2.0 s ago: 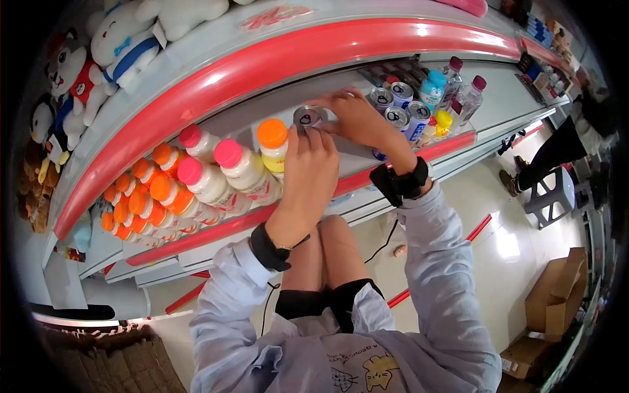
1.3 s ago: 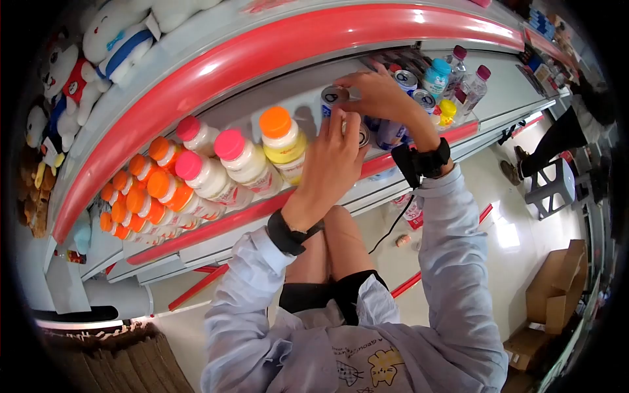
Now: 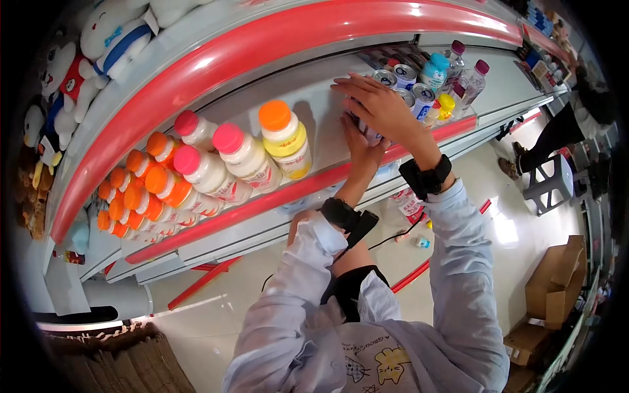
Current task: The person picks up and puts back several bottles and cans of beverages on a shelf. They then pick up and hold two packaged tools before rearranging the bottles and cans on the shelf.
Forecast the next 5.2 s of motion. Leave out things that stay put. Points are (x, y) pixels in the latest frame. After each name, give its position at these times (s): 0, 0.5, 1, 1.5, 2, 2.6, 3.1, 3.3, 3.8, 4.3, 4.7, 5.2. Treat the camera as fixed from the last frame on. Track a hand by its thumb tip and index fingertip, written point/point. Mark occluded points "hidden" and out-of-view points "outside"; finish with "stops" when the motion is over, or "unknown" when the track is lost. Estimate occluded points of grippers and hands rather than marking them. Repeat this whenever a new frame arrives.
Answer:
yellow bottle with orange cap: (286, 141) (285, 147) (338, 126) stops
white bottle with pink cap: (247, 159) (247, 159) (256, 160) (309, 135) (302, 137) stops
white bottle with pink cap: (211, 177) (211, 177) (211, 177) (211, 177) (216, 180) (270, 156) (262, 152) stops
white bottle with pink cap: (200, 135) (200, 135) (200, 135) (200, 135) (200, 135) (200, 135) (220, 146) (235, 129) (243, 115) stops
orange and white bottle with orange cap: (183, 194) (183, 194) (183, 194) (183, 194) (183, 194) (183, 194) (183, 194) (183, 194) (183, 194) (187, 193) (229, 175) (223, 171)
orange and white bottle with orange cap: (170, 154) (170, 154) (170, 154) (170, 154) (170, 154) (170, 154) (170, 154) (170, 154) (170, 154) (170, 154) (170, 154) (185, 163)
left hand: (387, 135)/(346, 109) (289, 206)/(293, 185) (250, 134)/(232, 125) (324, 104)/(297, 97) (208, 138)/(191, 135) (266, 107)/(250, 119) (212, 110)/(200, 109) (245, 97)/(225, 94) (219, 118)/(204, 103) (171, 156)/(164, 159) (222, 126)/(205, 136) (177, 136)/(163, 121)
right hand: (349, 103)/(339, 86) (279, 130)/(281, 97) (341, 105)/(333, 78) (340, 105)/(337, 73) (343, 106)/(333, 81) (342, 107)/(333, 81) (285, 119)/(287, 91) stops

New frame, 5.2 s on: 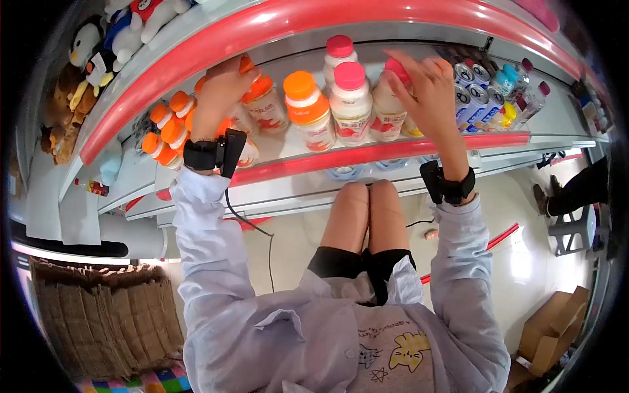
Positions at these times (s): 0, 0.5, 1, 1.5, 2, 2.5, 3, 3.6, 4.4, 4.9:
orange and white bottle with orange cap: (262, 99) (307, 68) stops
orange and white bottle with orange cap: (222, 140) (222, 140) (228, 139) (270, 122) stops
orange and white bottle with orange cap: (206, 92) (206, 92) (206, 92) (229, 106) (265, 82) stops
orange and white bottle with orange cap: (183, 140) (183, 140) (183, 140) (183, 140) (183, 140) (202, 148) (241, 136) (236, 133) stops
orange and white bottle with orange cap: (187, 108) (187, 108) (187, 108) (187, 108) (187, 108) (187, 108) (187, 108) (194, 112) (229, 92) (229, 92)
orange and white bottle with orange cap: (167, 156) (167, 156) (167, 156) (167, 156) (167, 156) (167, 156) (167, 156) (167, 156) (181, 157) (202, 146)
left hand: (261, 71)/(247, 54) (322, 55)/(301, 52) (216, 106)/(205, 102) (236, 77)/(220, 84) (268, 71)/(253, 64) (191, 111)/(176, 105) (230, 98)/(222, 103) (195, 93)/(187, 92) (169, 105)/(159, 100) (186, 115)/(180, 121)

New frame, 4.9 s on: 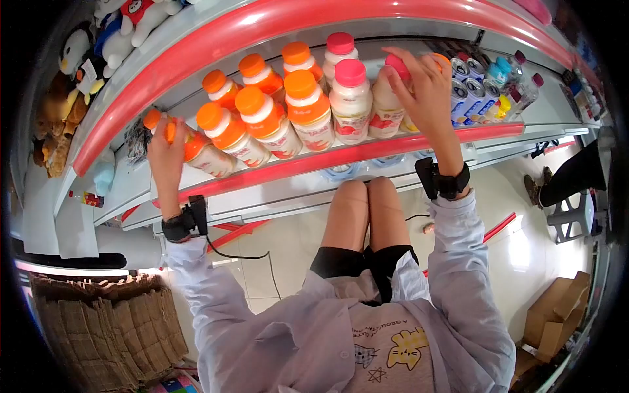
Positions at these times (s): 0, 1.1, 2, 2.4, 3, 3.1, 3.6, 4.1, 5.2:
orange and white bottle with orange cap: (199, 150) (207, 152) (207, 152) (202, 148) (172, 144) (171, 131) (172, 139) (175, 161) (184, 163)
orange and white bottle with orange cap: (162, 127) (192, 108) (192, 112) (189, 120) stops
left hand: (181, 119)/(174, 126) (187, 96)/(183, 95) (215, 77)/(207, 62) (208, 156)/(182, 146) (197, 151)/(170, 142) (196, 140)/(171, 130) (195, 151)/(174, 136) (200, 167)/(175, 154) (185, 105)/(173, 101)
right hand: (387, 73)/(390, 52) (388, 72)/(391, 52) (429, 81)/(436, 54) (408, 86)/(411, 50) (337, 98)/(321, 74) (335, 93)/(320, 73) (337, 94)/(323, 77) stops

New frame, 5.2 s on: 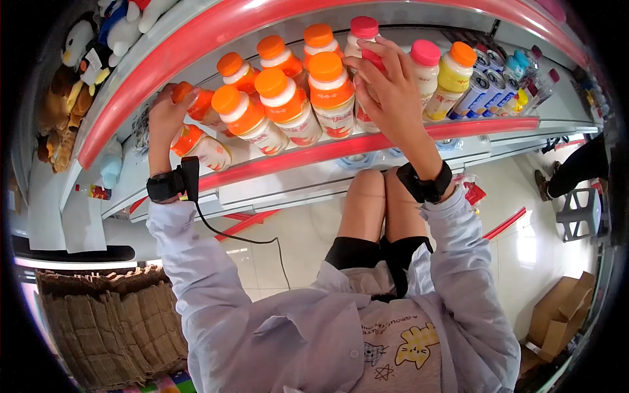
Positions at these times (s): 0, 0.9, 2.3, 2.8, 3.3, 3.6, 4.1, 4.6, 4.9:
orange and white bottle with orange cap: (249, 121) (249, 121) (249, 121) (249, 121) (252, 121) (235, 128) (220, 134) (228, 134) (228, 134)
orange and white bottle with orange cap: (242, 77) (242, 77) (242, 77) (242, 77) (242, 77) (242, 77) (242, 77) (237, 87) (222, 100)
orange and white bottle with orange cap: (201, 106) (196, 115) (197, 113) (196, 117) (182, 105) stops
left hand: (197, 90)/(184, 87) (179, 96)/(168, 94) (184, 90)/(172, 88) (179, 95)/(168, 89) (236, 90)/(220, 90) (217, 104)/(198, 100) (203, 108)/(180, 96) (229, 68)/(212, 62) (205, 81)/(192, 74)

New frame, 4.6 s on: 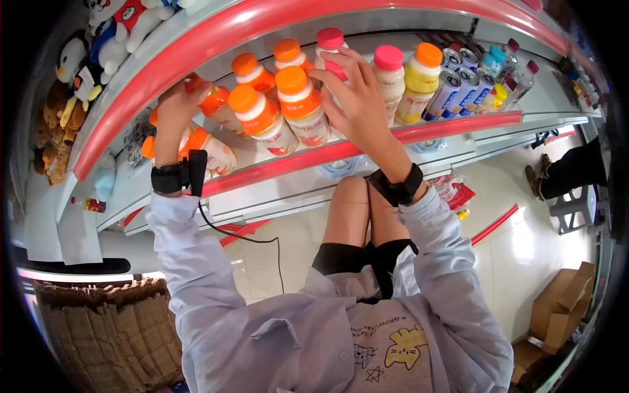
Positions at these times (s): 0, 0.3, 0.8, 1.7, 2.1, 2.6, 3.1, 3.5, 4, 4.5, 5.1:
orange and white bottle with orange cap: (302, 107) (302, 107) (302, 107) (302, 107) (302, 107) (302, 107) (289, 112) (256, 120) (257, 117) (263, 121) (262, 125)
orange and white bottle with orange cap: (294, 65) (294, 65) (294, 65) (294, 65) (294, 65) (294, 65) (294, 65) (294, 65) (294, 65) (294, 65) (299, 80)
orange and white bottle with orange cap: (262, 121) (262, 121) (265, 121) (235, 139) stops
orange and white bottle with orange cap: (257, 79) (257, 79) (257, 79) (257, 86) (236, 100) (234, 103) (212, 90) stops
orange and white bottle with orange cap: (216, 103) (203, 116) (185, 106) stops
left hand: (208, 85)/(194, 79) (188, 97)/(176, 92) (259, 102)/(242, 82) (248, 69)/(233, 57) (220, 74)/(211, 67) (222, 79)/(215, 62) (280, 93)/(260, 76) (250, 93)/(232, 78) (252, 91)/(235, 76) (257, 105)/(249, 80) (293, 59)/(275, 44)

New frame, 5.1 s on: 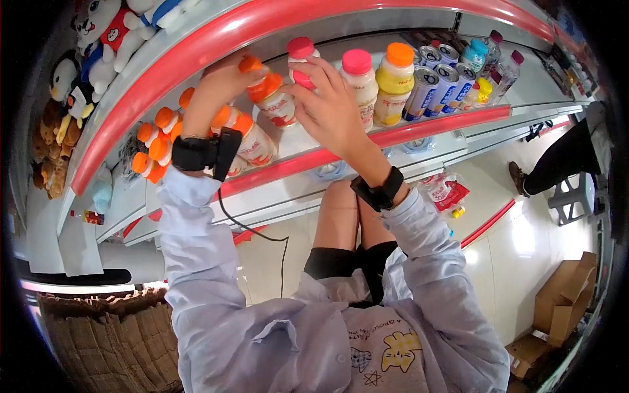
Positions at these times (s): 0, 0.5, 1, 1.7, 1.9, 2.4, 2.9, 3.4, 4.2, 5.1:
white bottle with pink cap: (313, 108) (313, 108) (314, 105) (271, 118) (285, 119) (282, 121) (281, 121) (274, 119) stops
white bottle with pink cap: (304, 66) (304, 66) (304, 66) (304, 66) (304, 66) (304, 66) (304, 66) (304, 66) (311, 73) (265, 84)
orange and white bottle with orange cap: (268, 92) (238, 101) (234, 101) hidden hidden hidden hidden hidden hidden hidden
left hand: (266, 71)/(249, 57) (231, 85)/(216, 74) (238, 78)/(237, 70) (237, 75)/(233, 79) (237, 76)/(234, 75) (237, 77)/(234, 75) (234, 78)/(232, 75) (233, 78)/(233, 74) (313, 54)/(299, 34) (245, 82)/(247, 74)
right hand: (301, 105)/(290, 91) (300, 105)/(287, 89) (303, 91)/(305, 63) (278, 78)/(269, 75) (291, 87)/(279, 96) (282, 93)/(275, 100) (281, 89)/(277, 101) (295, 115)/(283, 109) (316, 141)/(309, 107) (388, 107)/(382, 83)

